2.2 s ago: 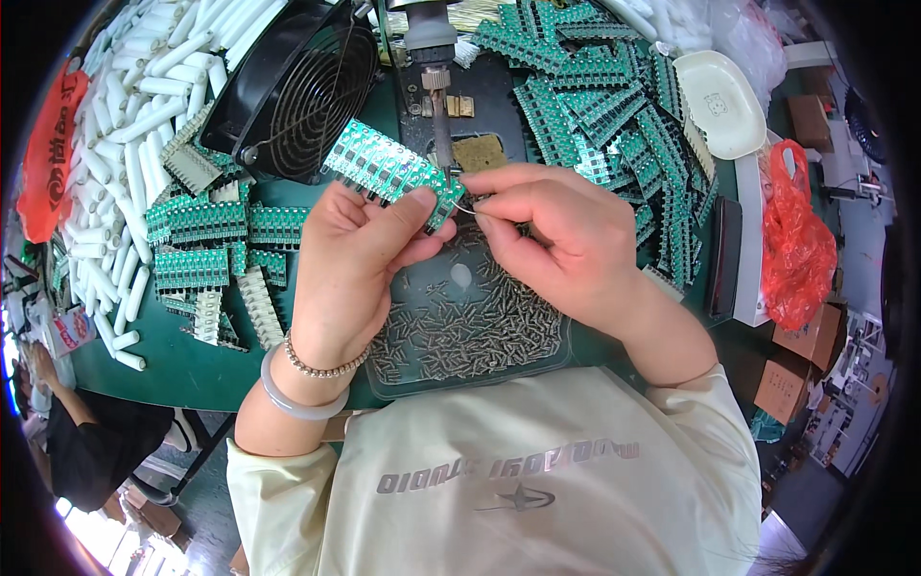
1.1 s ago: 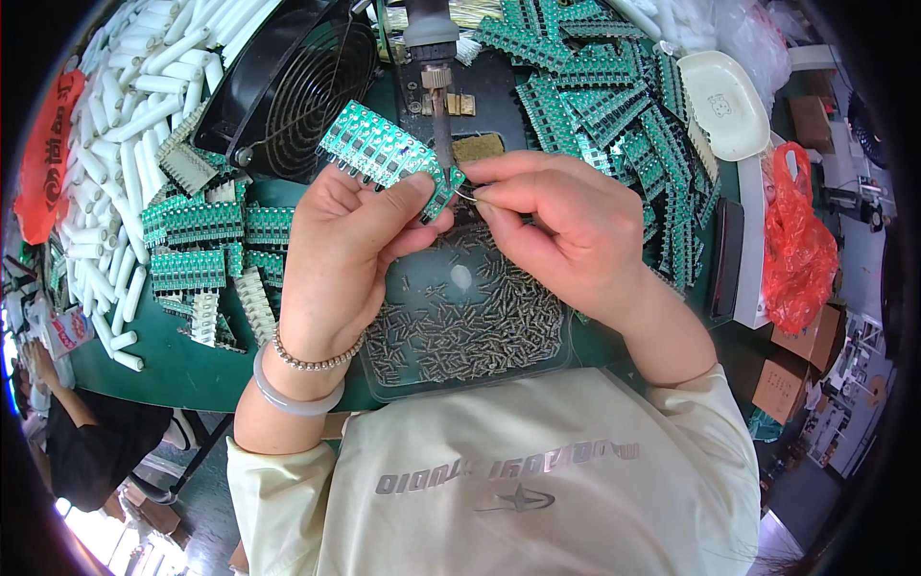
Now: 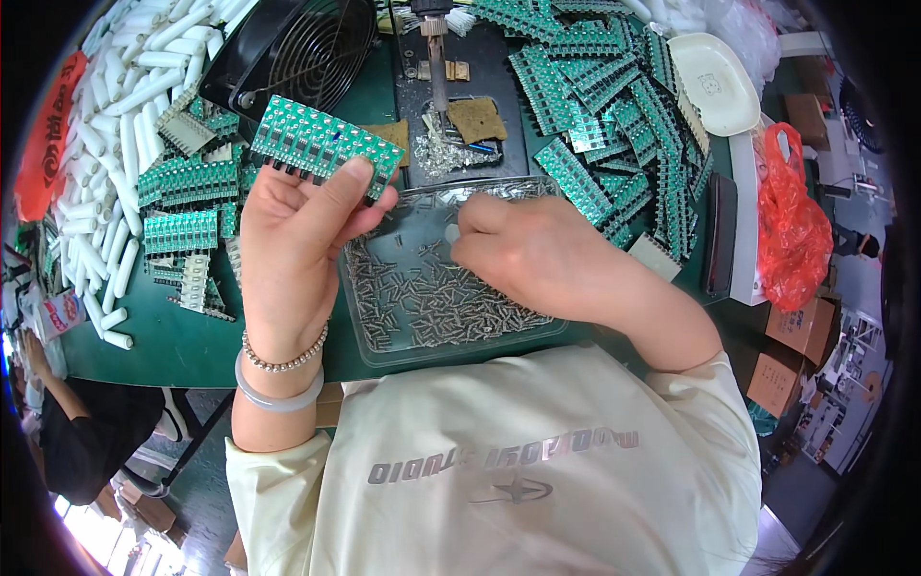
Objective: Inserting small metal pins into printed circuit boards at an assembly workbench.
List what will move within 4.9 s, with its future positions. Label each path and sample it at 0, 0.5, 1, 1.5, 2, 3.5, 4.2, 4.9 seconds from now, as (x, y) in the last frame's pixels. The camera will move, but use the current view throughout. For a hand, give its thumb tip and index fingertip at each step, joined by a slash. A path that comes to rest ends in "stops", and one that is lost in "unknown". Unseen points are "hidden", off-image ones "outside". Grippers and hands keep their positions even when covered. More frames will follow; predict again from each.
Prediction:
green printed circuit board panel: (328, 148) (320, 182) (382, 247) (388, 252) (384, 172) (392, 116) (349, 144) (358, 229)
thin solder wire: (491, 238) (460, 262) (449, 358) (484, 286) (462, 207) (457, 143) (477, 254) (486, 289)
left hand: (361, 168)/(370, 159) (332, 214)/(337, 176) (374, 305)/(407, 263) (379, 277)/(408, 249) (401, 194)/(410, 180) (419, 139)/(420, 123) (370, 164)/(375, 162) (327, 257)/(392, 212)
right hand: (490, 265)/(477, 256) (474, 257)/(469, 250) (406, 324)/(411, 314) (461, 276)/(470, 276) (499, 218)/(491, 204) (484, 157)/(490, 147) (507, 258)/(506, 246) (460, 277)/(454, 264)

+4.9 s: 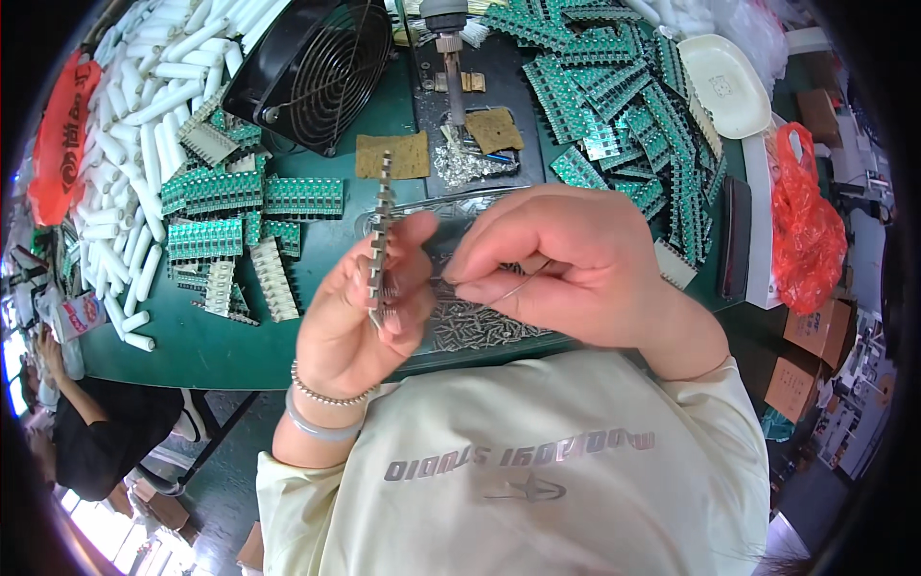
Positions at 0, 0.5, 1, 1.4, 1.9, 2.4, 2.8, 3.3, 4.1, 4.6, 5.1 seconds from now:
green printed circuit board panel: (381, 238) (418, 261) (424, 257) (437, 216) (422, 158) (425, 136) (422, 137) (420, 135) (360, 168) (349, 183) (344, 189)
thin solder wire: (505, 295) (470, 344) (501, 285) (503, 233) (481, 180) (481, 158) (478, 157) (475, 155) (491, 259) hidden hidden
small metal spring pin: (436, 279) (413, 304) hidden hidden hidden hidden hidden hidden hidden hidden hidden
left hand: (352, 265)/(414, 222) (391, 290)/(448, 253) (408, 272)/(441, 251) (428, 224)/(450, 204) (431, 170)/(414, 177) (436, 154)/(417, 156) (428, 157)/(416, 153) (432, 153)/(414, 153) (370, 178)/(359, 179) (354, 196)/(349, 186) (353, 209)/(345, 184)
right hand: (480, 284)/(474, 272) (433, 328)/(464, 318) (486, 263)/(482, 256) (505, 235)/(488, 213) (508, 191)/(503, 178) (508, 166)/(507, 155) (507, 167)/(506, 155) (504, 164)/(503, 154) (507, 257)/(496, 243) (463, 287)/(458, 271) (483, 282)/(477, 269)

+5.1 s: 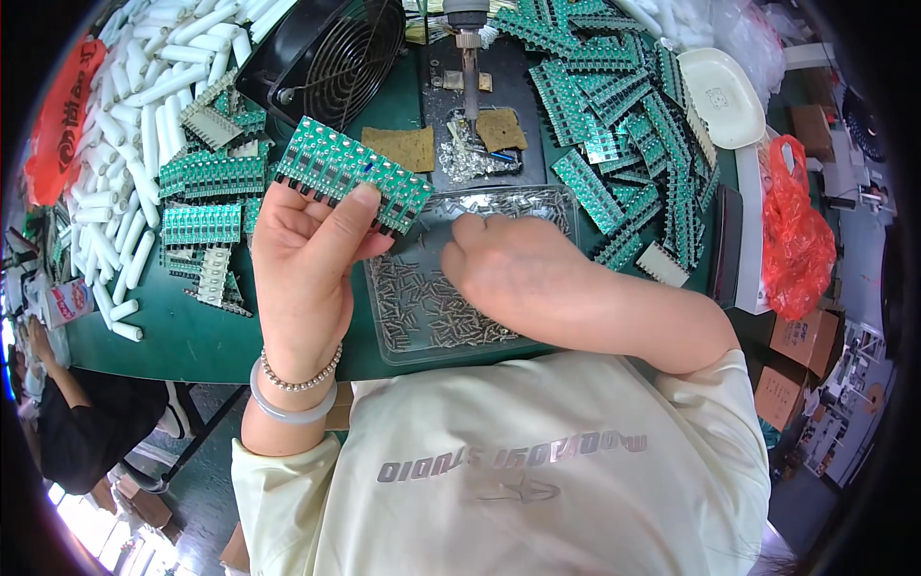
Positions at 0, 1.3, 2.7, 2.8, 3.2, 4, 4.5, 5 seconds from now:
green printed circuit board panel: (354, 176) (346, 239) (422, 263) (432, 255) (424, 190) (446, 136) stops
thin solder wire: hidden (455, 311) (497, 293) (497, 290) (485, 215) (489, 156) stops
left hand: (362, 196)/(355, 171) (318, 243)/(370, 215) (396, 270)/(425, 255) (414, 261)/(440, 249) (421, 198)/(424, 198) (443, 147)/(444, 144) (439, 142)/(443, 141) (440, 145)/(438, 149)
right hand: (482, 278)/(477, 264) (456, 297)/(446, 282) (477, 282)/(464, 267) (487, 268)/(469, 256) (513, 223)/(511, 207) (513, 169)/(517, 161) stops

